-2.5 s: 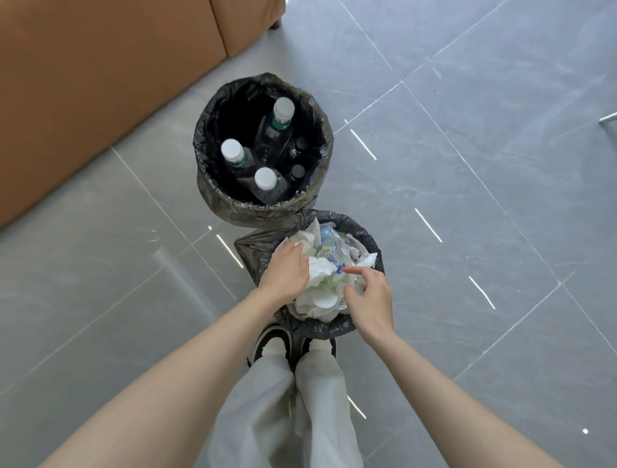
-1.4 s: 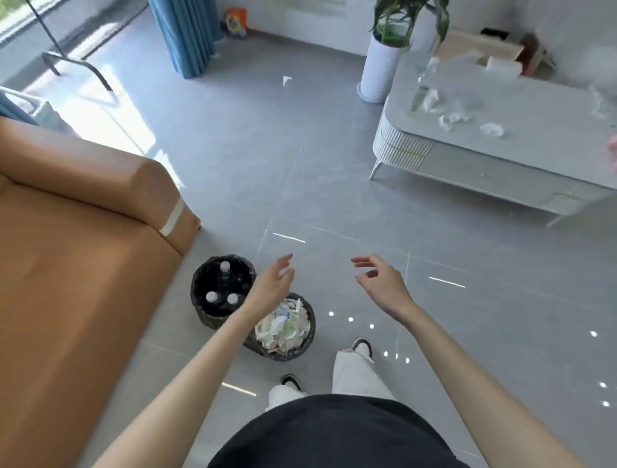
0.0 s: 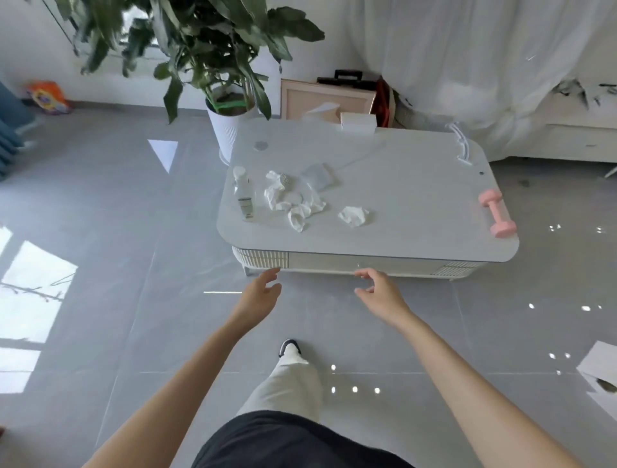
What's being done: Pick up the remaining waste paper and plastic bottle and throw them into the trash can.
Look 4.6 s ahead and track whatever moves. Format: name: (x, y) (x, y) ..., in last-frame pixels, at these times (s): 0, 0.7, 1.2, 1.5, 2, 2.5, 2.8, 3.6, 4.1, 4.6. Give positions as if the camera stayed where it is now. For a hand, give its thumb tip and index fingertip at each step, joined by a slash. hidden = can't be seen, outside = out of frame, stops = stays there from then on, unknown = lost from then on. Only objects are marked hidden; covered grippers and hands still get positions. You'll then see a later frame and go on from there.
small crumpled white tissue: (354, 216) (354, 216) (354, 216) (348, 218) (313, 210) (322, 209) (318, 188) hidden hidden hidden
long crumpled white tissue: (305, 212) (305, 212) (305, 212) (305, 212) (302, 214) (304, 213) (297, 193) (230, 334) outside outside
left hand: (277, 283)/(279, 266) (298, 199)/(296, 194) (299, 209)/(295, 203) (301, 219)/(292, 204) (301, 219)/(298, 202) (292, 215)/(293, 213) (284, 197)/(284, 194) (231, 357)/(232, 356) outside outside
right hand: (358, 289)/(353, 274) (366, 200)/(363, 194) (352, 212)/(348, 203) (354, 216)/(350, 212) (314, 207)/(310, 208) (322, 205)/(319, 204) (313, 185)/(313, 183) (241, 300)/(237, 302) outside outside

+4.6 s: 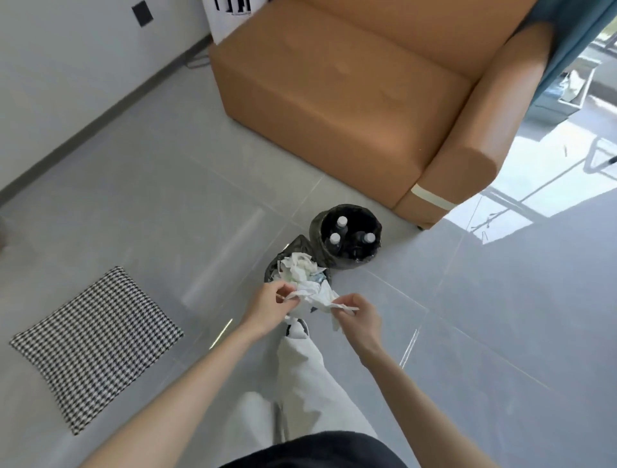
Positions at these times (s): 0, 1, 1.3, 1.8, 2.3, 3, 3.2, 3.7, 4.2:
long crumpled white tissue: (314, 294) (295, 268) (292, 275) (293, 273) (301, 276) stops
left hand: (300, 300)/(298, 296) (287, 271)/(284, 265) (282, 275)/(283, 271) (278, 274)/(284, 269) (285, 242)/(287, 236) (287, 231)/(298, 221) (301, 265)/(318, 254) outside outside
right hand: (336, 312)/(333, 307) (293, 275)/(301, 266) (299, 291)/(295, 276) (302, 286)/(300, 277) (314, 262)/(309, 255) (354, 282)/(351, 260) (360, 338)/(363, 310) outside unknown

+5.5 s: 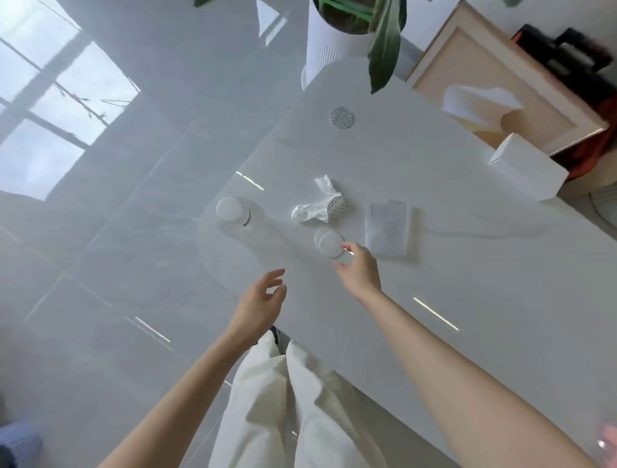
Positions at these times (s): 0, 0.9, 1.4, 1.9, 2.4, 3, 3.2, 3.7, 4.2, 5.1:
crumpled tissue with round printed seal: (323, 204) (329, 200) (333, 223) (263, 286) outside outside outside outside outside outside
white round pads: (330, 242) (375, 239) (381, 245) (353, 295) (108, 436) outside outside outside outside hidden
clear plastic bag: (389, 229) (387, 217) (386, 229) (337, 274) (99, 410) outside outside outside outside outside
left hand: (282, 283)/(285, 267) (339, 209)/(332, 187) (339, 228)/(335, 227) (277, 291)/(277, 294) outside outside outside outside outside outside
right hand: (337, 262)/(340, 245) (377, 236)/(380, 236) (383, 242)/(388, 236) (355, 287)/(369, 261) (93, 442)/(100, 409) outside outside outside outside outside

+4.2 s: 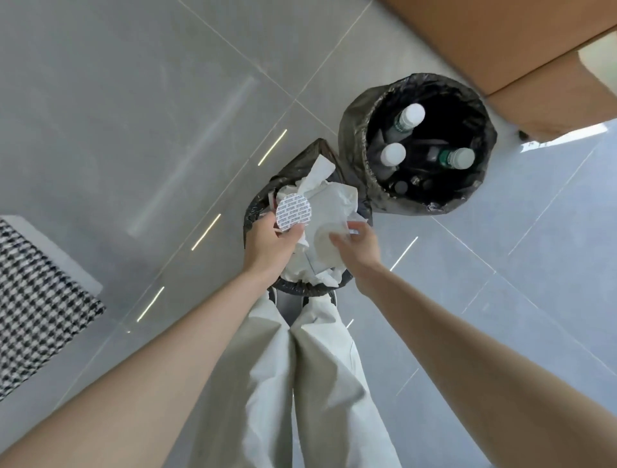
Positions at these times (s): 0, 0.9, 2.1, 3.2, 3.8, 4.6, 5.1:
crumpled tissue with round printed seal: (293, 212) (299, 215) (312, 214) stops
clear plastic bag: (328, 227) (312, 233) (323, 231) hidden hidden hidden hidden
left hand: (300, 222)/(296, 218) (298, 221)/(290, 218) (293, 228)/(286, 208) unknown
right hand: (334, 233)/(344, 224) (314, 247)/(311, 206) (353, 251)/(341, 227) unknown

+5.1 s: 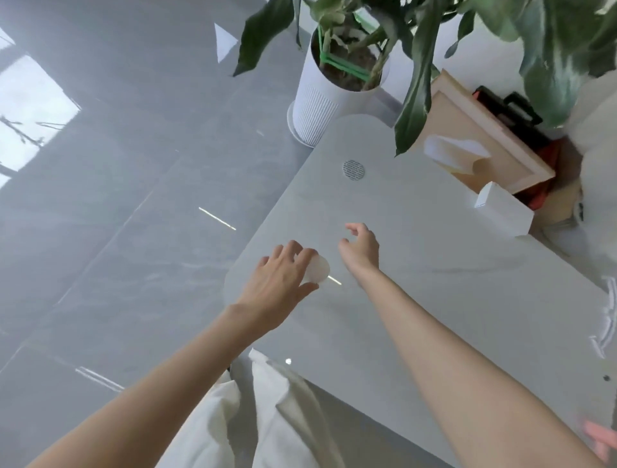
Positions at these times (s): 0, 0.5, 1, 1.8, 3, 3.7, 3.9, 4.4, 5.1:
clear plastic bottle with white cap: (312, 271) (308, 224) (303, 239) (223, 304) outside outside outside outside hidden
round printed paper seal: (354, 170) (352, 167) (327, 211) (278, 257) outside outside outside hidden hidden
left hand: (320, 274)/(319, 245) (316, 194)/(308, 183) (312, 207)/(303, 198) (216, 299)/(194, 280) unknown
right hand: (348, 239)/(348, 225) (345, 185)/(350, 166) (325, 215)/(327, 210) (283, 252)/(282, 255) outside outside outside outside unknown

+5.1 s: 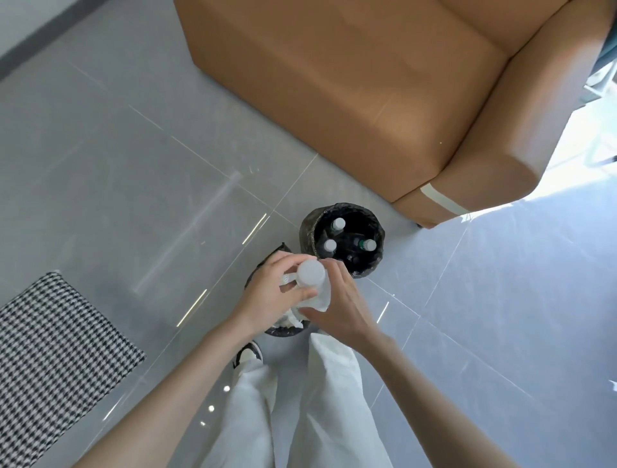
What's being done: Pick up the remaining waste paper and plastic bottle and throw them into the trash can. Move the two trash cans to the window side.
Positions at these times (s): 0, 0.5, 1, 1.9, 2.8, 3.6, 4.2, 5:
black-lined trash can with bottles: (343, 238) (343, 238) (343, 238) (343, 238) (343, 238) (343, 238) (339, 249) (377, 240)
clear plastic bottle with white cap: (310, 287) (363, 243) (345, 234) (351, 241) (338, 251) (357, 265) stops
left hand: (318, 290)/(318, 257) (336, 247)/(332, 233) (329, 247)/(327, 237) (324, 243)/(324, 235) (346, 233)/(317, 227) (352, 231)/(340, 211) (314, 240)/(310, 231) (352, 227)/(350, 213)
right hand: (300, 307)/(311, 264) (366, 237)/(380, 218) (350, 233)/(352, 215) (360, 237)/(358, 221) (371, 224)/(361, 237) (389, 250)/(390, 249) (384, 252)/(383, 247) (450, 251)/(449, 243)

